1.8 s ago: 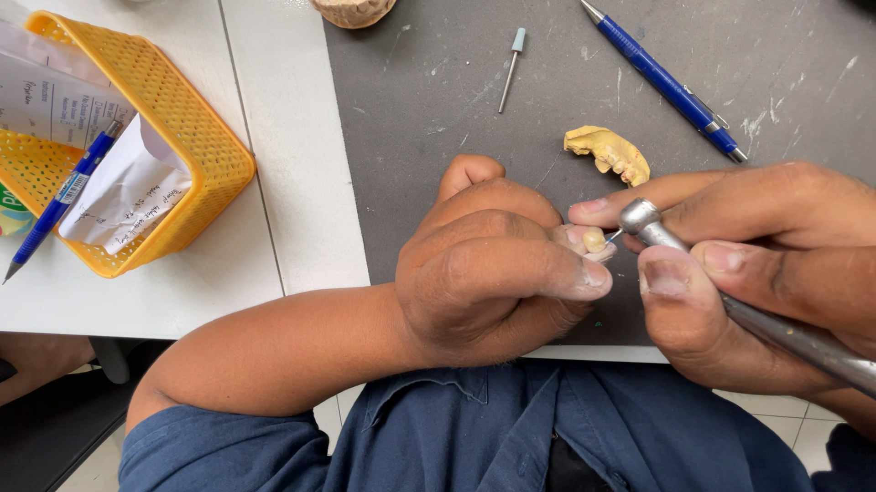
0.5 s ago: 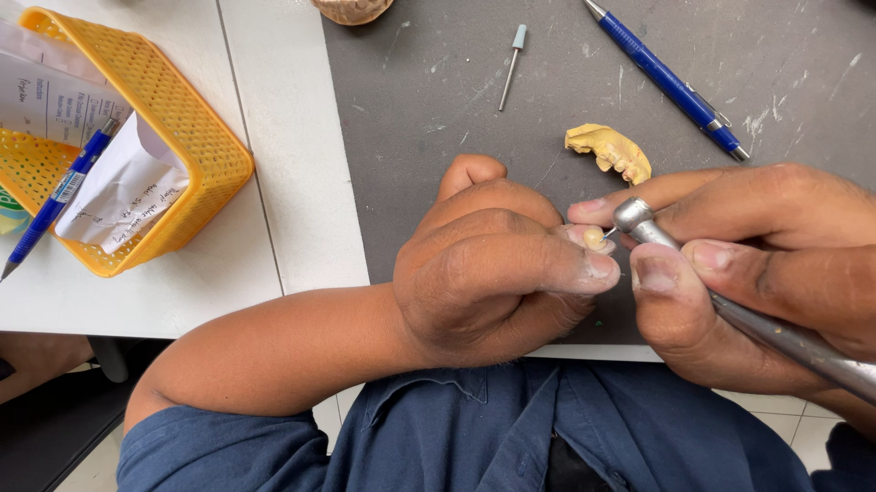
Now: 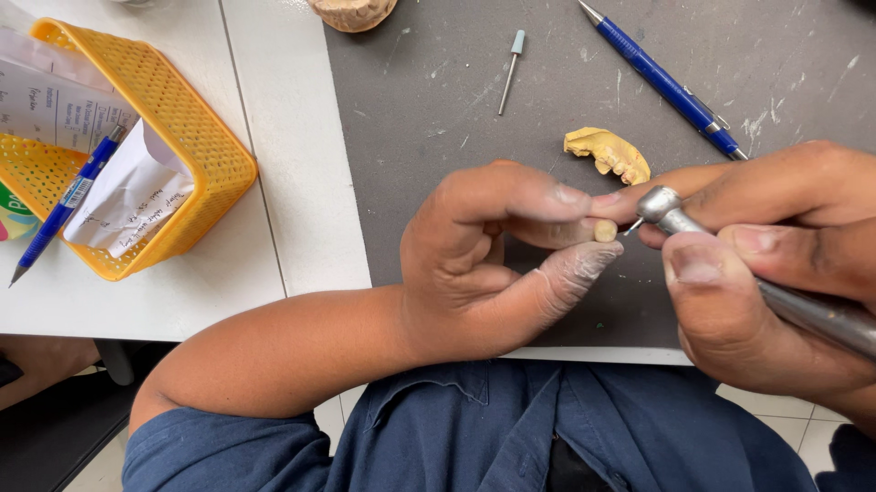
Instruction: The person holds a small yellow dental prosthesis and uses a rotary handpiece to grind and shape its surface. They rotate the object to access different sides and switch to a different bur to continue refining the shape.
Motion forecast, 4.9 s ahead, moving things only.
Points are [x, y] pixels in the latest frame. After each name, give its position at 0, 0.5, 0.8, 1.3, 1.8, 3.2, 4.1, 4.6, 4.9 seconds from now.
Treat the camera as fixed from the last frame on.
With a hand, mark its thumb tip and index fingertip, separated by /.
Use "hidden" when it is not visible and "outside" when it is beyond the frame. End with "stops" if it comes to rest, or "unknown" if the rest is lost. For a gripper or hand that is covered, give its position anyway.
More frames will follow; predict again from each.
small yellow tooth crown: [605, 230] [612, 243] [613, 240] [604, 248] [595, 246] [594, 214] [581, 226] hidden hidden
silver dental handpiece: [791, 303] [804, 327] [798, 332] [782, 343] [774, 341] [792, 346] [778, 353] [769, 333] [756, 318]
left hand: [597, 262]/[564, 200] [587, 267]/[561, 185] [587, 270]/[558, 204] [600, 286]/[573, 245] [601, 290]/[573, 256] [578, 247]/[570, 215] [585, 253]/[580, 200] [598, 263]/[581, 250] [592, 269]/[582, 263]
right hand: [685, 257]/[685, 261] [692, 262]/[681, 253] [668, 264]/[685, 264] [666, 273]/[679, 279] [672, 283]/[694, 294] [667, 270]/[711, 288] [660, 293]/[675, 257] [658, 262]/[680, 264] [651, 258]/[688, 255]

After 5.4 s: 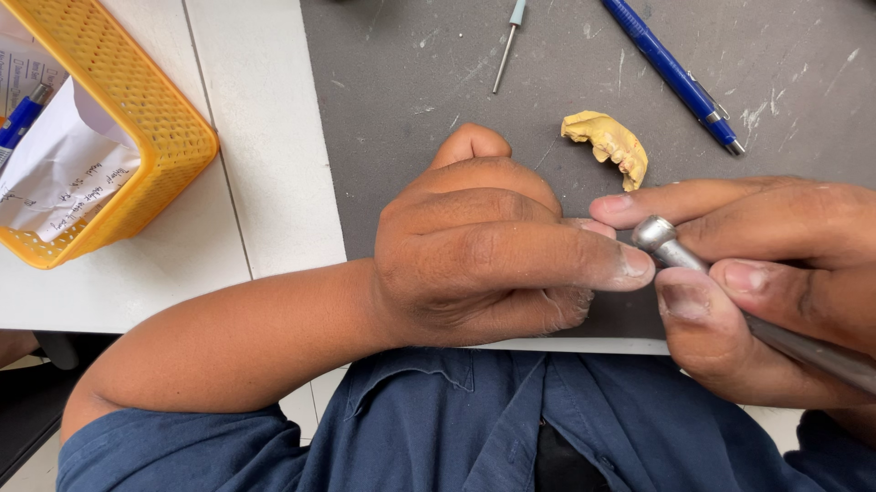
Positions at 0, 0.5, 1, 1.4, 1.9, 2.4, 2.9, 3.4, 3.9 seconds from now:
silver dental handpiece: [787, 343] [778, 345] [775, 347] [775, 349] [774, 352] [773, 353] [773, 353] [767, 354] [761, 353]
right hand: [676, 269]/[694, 262] [658, 268]/[687, 275] [654, 268]/[678, 274] [649, 272]/[670, 276] [652, 282]/[661, 283] [653, 281]/[664, 281] [655, 277]/[668, 284] [646, 273]/[661, 276] [633, 263]/[644, 268]

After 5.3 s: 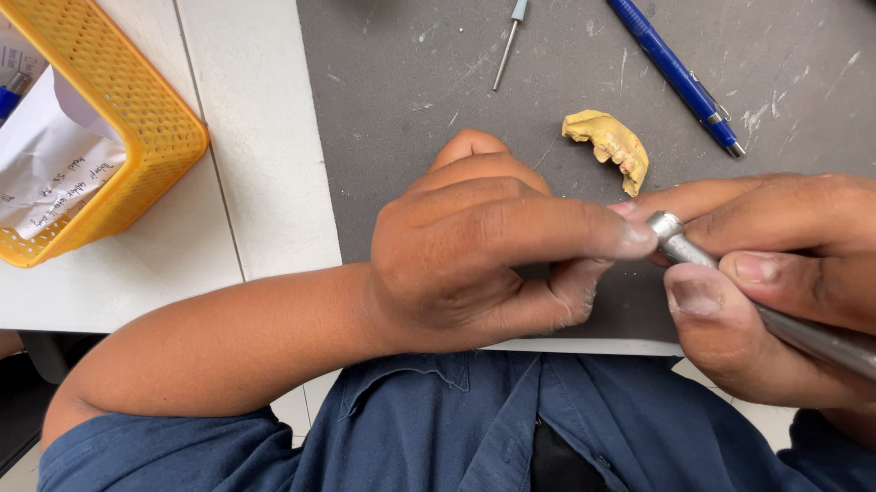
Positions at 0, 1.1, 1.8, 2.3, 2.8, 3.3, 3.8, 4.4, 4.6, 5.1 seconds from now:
small yellow tooth crown: hidden [613, 223] [626, 229] [628, 242] [629, 249] [630, 254] [625, 279] [621, 281] stops
silver dental handpiece: [799, 333] [807, 332] [808, 345] [809, 344] [804, 348] [805, 349] [802, 358] [796, 365] [793, 366] [795, 373]
left hand: [614, 254]/[637, 236] [606, 254]/[599, 179] [606, 260]/[607, 181] [606, 261]/[610, 193] [605, 267]/[613, 199] [610, 272]/[628, 183] [603, 289]/[635, 119] [600, 289]/[640, 135] [599, 287]/[638, 139] [599, 292]/[641, 143]
right hand: [670, 263]/[706, 262] [686, 256]/[704, 245] [688, 258]/[711, 280] [680, 260]/[706, 269] [673, 268]/[705, 260] [683, 269]/[723, 248] [674, 279]/[694, 268] [657, 269]/[659, 244] [658, 278]/[671, 261] [646, 286]/[683, 288]

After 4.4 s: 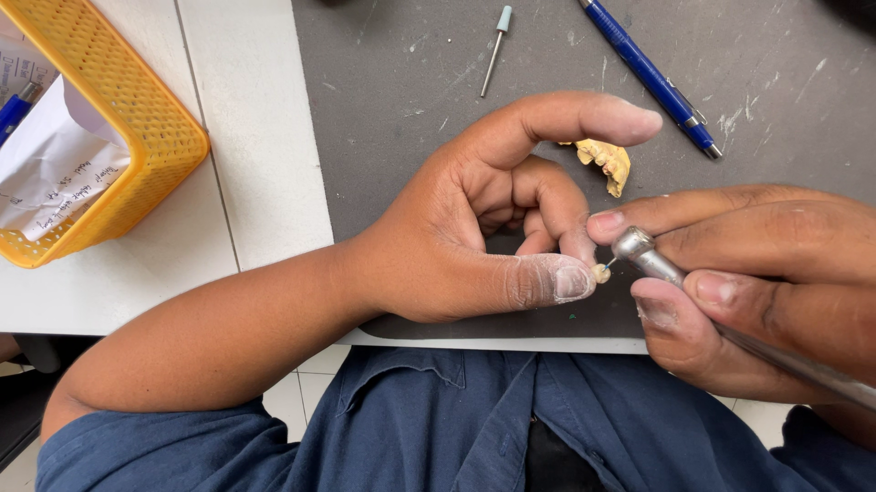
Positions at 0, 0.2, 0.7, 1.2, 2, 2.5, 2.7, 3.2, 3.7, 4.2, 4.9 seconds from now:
small yellow tooth crown: [601, 273] [599, 275] [599, 276] [597, 276] [498, 253] [498, 253] [498, 253] hidden hidden hidden [686, 122]
silver dental handpiece: [773, 355] [769, 356] [769, 360] [767, 362] [840, 135] [800, 137] [790, 118] outside outside outside outside
left hand: [578, 278]/[614, 135] [577, 277]/[613, 139] [577, 282]/[616, 143] [579, 283]/[614, 145] [518, 126]/[504, 82] [537, 313]/[582, 261] [476, 321]/[533, 289] [530, 333]/[546, 318] [546, 303]/[566, 291] [545, 117]/[583, 93] [656, 135]/[687, 123]
right hand: [639, 266]/[641, 242] [640, 274]/[652, 257] [627, 280]/[663, 283] [626, 284]/[677, 293] [730, 119]/[698, 118] [790, 187]/[748, 181] [764, 164]/[740, 161] [804, 204]/[860, 191] outside outside [848, 261]/[873, 169]

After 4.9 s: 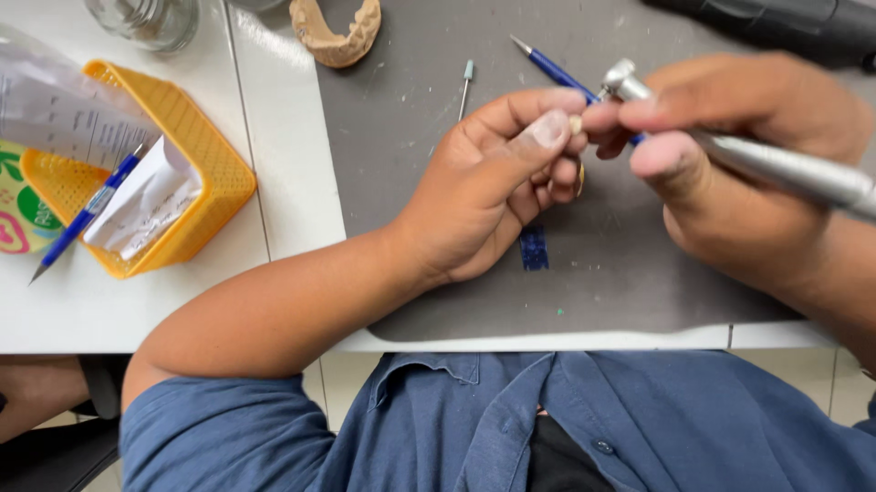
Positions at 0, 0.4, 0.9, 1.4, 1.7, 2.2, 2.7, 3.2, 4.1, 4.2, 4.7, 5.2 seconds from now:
small yellow tooth crown: [575, 123] [576, 172] [569, 171] [569, 178] [566, 176] [570, 187] [577, 204] [575, 208] [575, 218] [575, 219] [562, 209] [555, 210]
silver dental handpiece: [766, 161] [740, 200] [725, 181] [722, 233] [751, 272] [739, 259] [740, 277] [740, 256] [719, 266] [717, 276] [696, 254] [684, 250]
left hand: [548, 125]/[571, 121] [547, 167]/[549, 147] [540, 168]/[526, 158] [534, 175]/[520, 171] [535, 172]/[528, 156] [539, 181]/[524, 159] [556, 215]/[537, 178] [557, 222]/[535, 187] [552, 231]/[531, 197] [552, 233]/[529, 198] [551, 233]/[518, 204] [555, 230]/[515, 217]
right hand: [645, 158]/[650, 111] [621, 193]/[628, 177] [658, 192]/[664, 135] [636, 218]/[617, 176] [668, 216]/[623, 219] [659, 211]/[610, 215] [662, 222]/[613, 235] [653, 233]/[627, 224] [642, 239]/[637, 221] [641, 252]/[617, 231] [617, 230]/[608, 206] [604, 219]/[617, 212]

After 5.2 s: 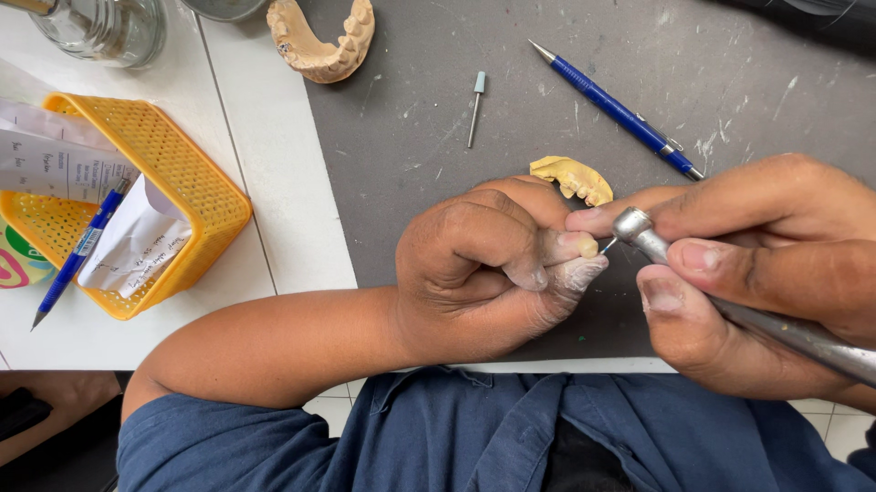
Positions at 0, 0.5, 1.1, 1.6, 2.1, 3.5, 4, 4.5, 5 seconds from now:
small yellow tooth crown: [587, 246] [589, 245] [589, 243] [588, 241] [587, 245] [605, 243] stops
silver dental handpiece: [766, 324] [759, 327] [757, 329] [755, 331] [753, 331] [767, 343] [760, 345] stops
left hand: [587, 278]/[533, 271] [592, 272]/[530, 271] [589, 270]/[528, 269] [588, 268]/[528, 268] [587, 269]/[532, 270] [579, 260]/[532, 219] stops
right hand: [653, 269]/[672, 256] [636, 271]/[668, 276] [633, 273]/[653, 271] [625, 271]/[649, 274] [635, 271]/[657, 254] [649, 270]/[661, 247] [645, 276]/[674, 260] [640, 276]/[683, 287] [642, 280]/[685, 291]

